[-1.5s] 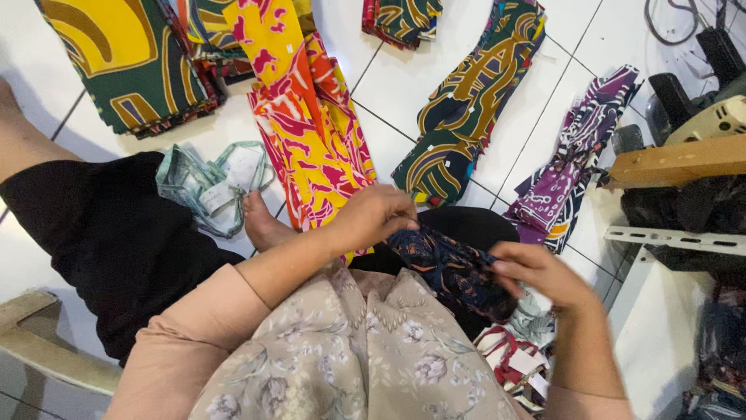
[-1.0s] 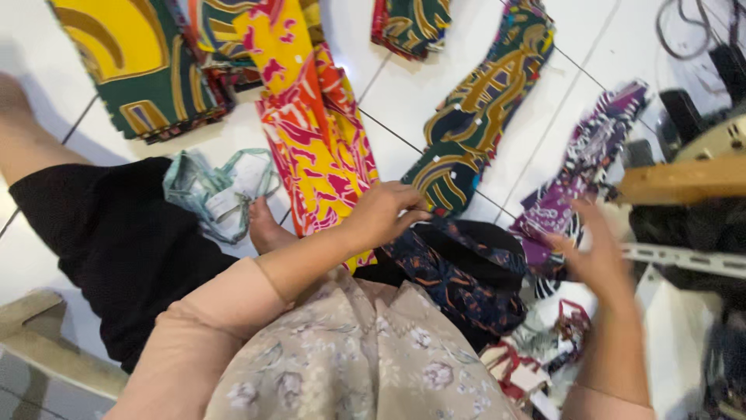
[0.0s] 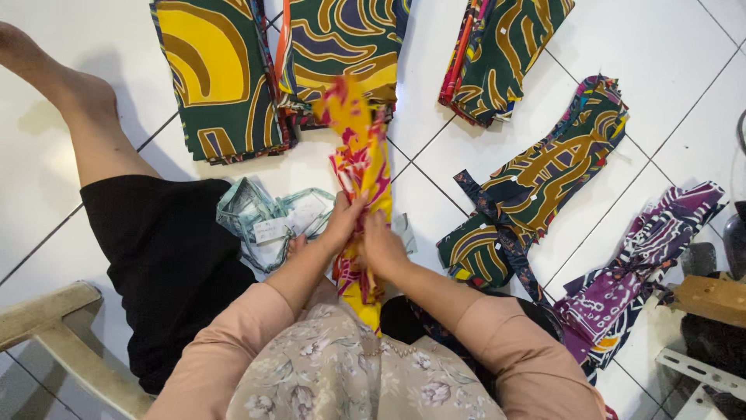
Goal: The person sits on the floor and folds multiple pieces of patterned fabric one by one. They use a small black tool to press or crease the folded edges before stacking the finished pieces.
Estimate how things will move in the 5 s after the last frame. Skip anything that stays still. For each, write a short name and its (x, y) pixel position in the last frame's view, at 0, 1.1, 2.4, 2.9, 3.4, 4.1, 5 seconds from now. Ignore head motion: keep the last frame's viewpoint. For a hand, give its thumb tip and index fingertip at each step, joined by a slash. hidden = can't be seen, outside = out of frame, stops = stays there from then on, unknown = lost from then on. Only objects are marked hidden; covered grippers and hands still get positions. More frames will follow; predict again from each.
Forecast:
yellow and pink fabric bundle: (361, 204) (323, 192) (383, 208) (380, 209) (376, 204) (380, 207) (385, 208)
navy fabric tie strip: (504, 239) (504, 239) (349, 214) (342, 210) (382, 213) (382, 208) (380, 224)
small curved green-ochre fabric piece: (554, 169) (480, 186) (547, 159) stops
left hand: (366, 194)/(359, 193) (324, 215)/(323, 198) (376, 220)/(363, 210) (325, 195)/(311, 183) (375, 219)/(380, 209) (381, 204)/(380, 195) (358, 233)/(356, 228)
right hand: (362, 244)/(368, 223) (448, 187)/(447, 168) (424, 211)/(427, 210) (421, 216)/(411, 209) (381, 254)/(372, 239) (391, 232)/(385, 218) (410, 213)/(412, 212)

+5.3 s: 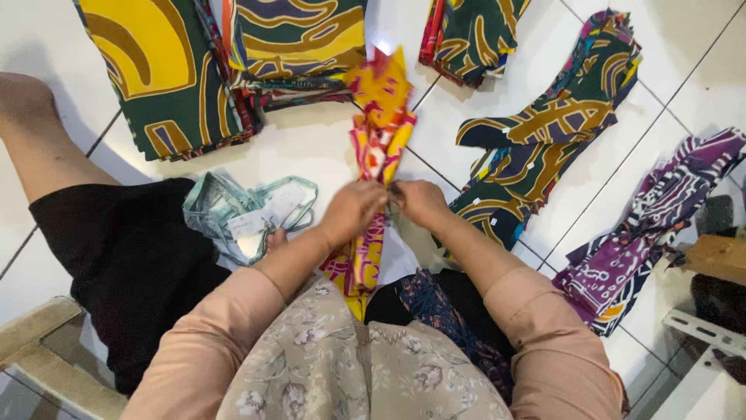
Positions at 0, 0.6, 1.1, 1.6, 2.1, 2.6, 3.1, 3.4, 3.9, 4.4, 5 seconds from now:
yellow and pink fabric bundle: (372, 181) (376, 179) (376, 181) (379, 184) (385, 181) (604, 151) (673, 250) (662, 264) stops
navy fabric tie strip: (388, 195) (380, 203) (363, 193) (376, 200) (379, 196) (611, 149) hidden hidden hidden hidden hidden
green panel with purple waves: (298, 29) (298, 29) (298, 29) (298, 29) (298, 29) (298, 29) (298, 29) (298, 29) outside (347, 185) (417, 157)
green panel with yellow semicircle: (157, 68) (157, 68) (157, 68) (157, 68) (157, 68) (157, 68) (157, 68) (157, 68) (107, 17) (127, 30) (133, 29)
left hand: (385, 199)/(390, 194) (370, 211)/(380, 199) (367, 215)/(346, 161) (372, 213)/(372, 200) (361, 206)/(357, 201) (404, 229)/(409, 177) (362, 226)/(371, 203) (240, 123)/(216, 84) (189, 111)/(189, 103) (159, 106)/(127, 103) (168, 129)/(158, 136)
right hand: (393, 194)/(398, 191) (392, 203)/(384, 188) (382, 211)/(375, 201) (387, 203)/(386, 207) (403, 190)/(411, 186) (589, 156)/(635, 128) (629, 258)/(689, 238) (434, 134)/(442, 111) (364, 35)/(356, 24) (376, 270)/(369, 231) (222, 102)/(236, 99)

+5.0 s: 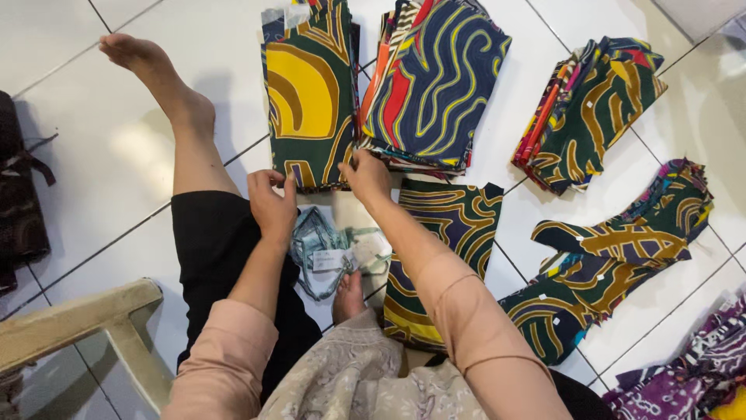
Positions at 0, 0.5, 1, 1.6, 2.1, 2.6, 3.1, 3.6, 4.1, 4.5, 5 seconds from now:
green panel with yellow semicircle: (309, 103) (393, 238) (443, 248) (451, 244) (419, 220) (427, 208) (427, 208) (427, 208) (427, 208) hidden hidden
green panel with ochre stripes: (597, 114) (597, 114) (597, 114) (650, 102) (457, 256) (461, 256) (458, 239) stops
small curved green-ochre fabric piece: (612, 243) (612, 243) (612, 243) (612, 243) (612, 243) (612, 243) (612, 243) (636, 238) (647, 240) (580, 277) (470, 260)
left hand: (293, 177)/(282, 180) (371, 222)/(372, 209) (424, 237)/(417, 214) (431, 253)/(424, 229) (435, 239)/(416, 225) (441, 238)/(424, 208) (430, 230)/(414, 199) (478, 302)/(490, 282) (476, 297)/(485, 280) (522, 323)/(524, 270) (451, 296)/(451, 266)
right hand: (340, 163)/(350, 162) (435, 308)/(437, 260) (523, 228)/(536, 216) (642, 138)/(628, 139) (460, 285)/(458, 276) (490, 247)/(500, 239) (621, 245)/(620, 238) (684, 259)/(720, 242) (681, 251)/(698, 233) (597, 276)/(595, 261) (486, 265)/(486, 241)

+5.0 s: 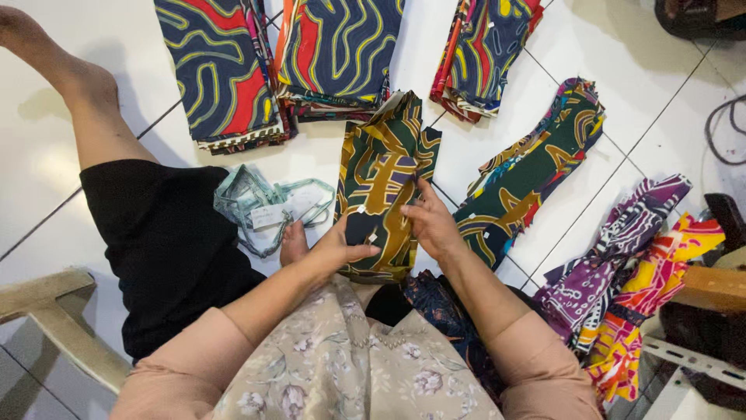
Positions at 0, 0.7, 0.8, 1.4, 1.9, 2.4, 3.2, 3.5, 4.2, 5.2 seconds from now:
small curved green-ochre fabric piece: (382, 204) (383, 221) (385, 220) (376, 231) (412, 182) (432, 167) (485, 183) (402, 218) (413, 234) (390, 245)
long green-ochre fabric piece: (525, 181) (525, 181) (525, 181) (525, 181) (525, 181) (525, 181) (525, 181) (525, 181) (525, 181) (541, 199)
left hand: (373, 245)/(371, 217) (366, 240)/(360, 212) (345, 225)/(349, 199) (358, 202)/(370, 189) (364, 210)/(373, 199) (359, 260)/(366, 246) (420, 172)/(433, 156) (406, 156)/(424, 143) (393, 230)/(398, 219) (374, 245)/(380, 236)
right hand: (402, 211)/(401, 189) (395, 220)/(388, 209) (406, 214)/(396, 206) (399, 241)/(383, 237) (442, 168)/(430, 155) (502, 96)/(484, 83) (493, 215)/(479, 173) (456, 299)/(427, 297) (600, 167)/(590, 164) (516, 219)/(518, 228)

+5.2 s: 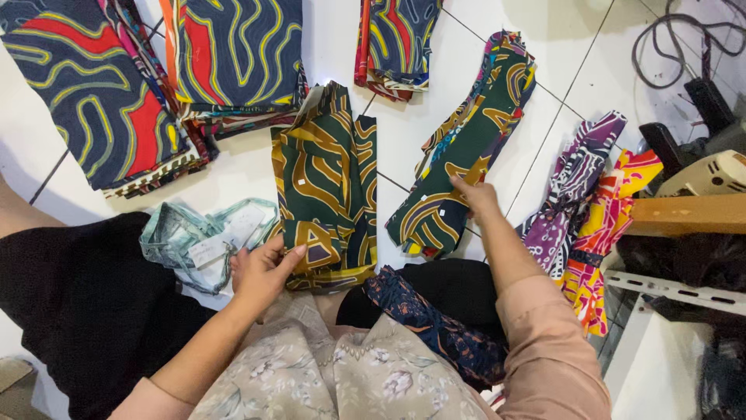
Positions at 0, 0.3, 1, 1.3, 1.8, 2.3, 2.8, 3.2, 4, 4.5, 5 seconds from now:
green panel with purple waves: (367, 187) (367, 187) (367, 187) (367, 187) (367, 187) (367, 187) (367, 187) (367, 187) (367, 187) (336, 173) (339, 178)
small curved green-ochre fabric piece: (317, 247) (316, 261) (337, 258) (272, 281) (253, 346) (277, 327) (248, 257) (278, 201) (284, 216) (295, 207) (295, 207)
long green-ochre fabric piece: (466, 157) (459, 158) (459, 142) (369, 146) (194, 209) (265, 223) (176, 248) (176, 248) (176, 248) (262, 242) (277, 220)
left hand: (303, 250)/(310, 238) (309, 257)/(318, 246) (326, 260)/(334, 259) (308, 252)/(318, 236) (309, 294)/(306, 289) (296, 307)/(288, 295) (266, 238)/(265, 231) (267, 205)/(257, 208) (274, 249)/(275, 260) (319, 256)/(317, 215) (292, 217)/(282, 211)
right hand: (453, 180)/(457, 188) (450, 181)/(450, 178) (455, 135)/(465, 140) (414, 134)/(416, 97) (313, 94)/(312, 59) (296, 155)/(303, 148) (326, 169)/(290, 198) (304, 210)/(304, 205) (308, 208)/(318, 216) (342, 220)/(357, 214) (297, 252)/(285, 241)

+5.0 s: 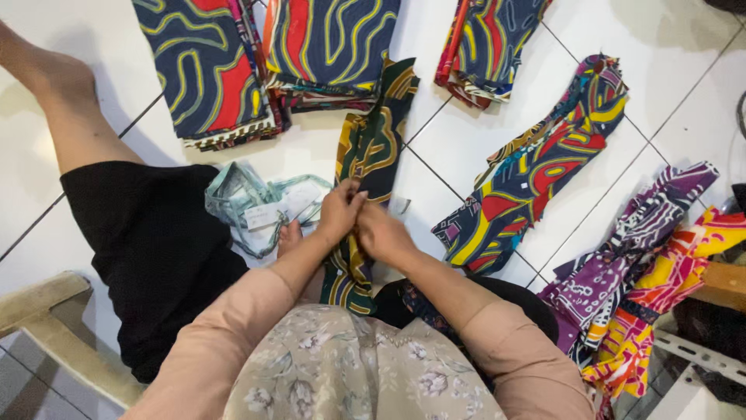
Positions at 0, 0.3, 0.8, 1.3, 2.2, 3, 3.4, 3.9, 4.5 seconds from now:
navy fabric tie strip: hidden hidden hidden hidden outside (508, 204) (508, 204) (511, 193) (482, 207)
bunch of navy floral strips: (429, 313) (429, 313) (483, 329) (486, 335) (436, 303) stops
green panel with purple waves: (439, 165) (443, 168) (452, 177) (452, 177) (452, 177) hidden hidden hidden hidden
long green-ochre fabric piece: (367, 192) (371, 199) (390, 166) (390, 166) (390, 166) (363, 186) (402, 169) (382, 179) (391, 192)
left hand: (366, 193)/(358, 185) (362, 191)/(354, 181) (428, 295)/(425, 275) (442, 284)/(430, 274) (440, 215)/(430, 195) (356, 165)/(332, 144) (377, 147)/(388, 151) (360, 183)/(362, 177) (378, 187)/(378, 180)
right hand: (366, 228)/(356, 214) (404, 197)/(407, 189) (448, 306)/(461, 286) (446, 301)/(459, 297) (704, 271)/(703, 281) (377, 172)/(383, 174) (417, 172)/(412, 153) (410, 178)/(413, 171) (396, 181)/(408, 162)

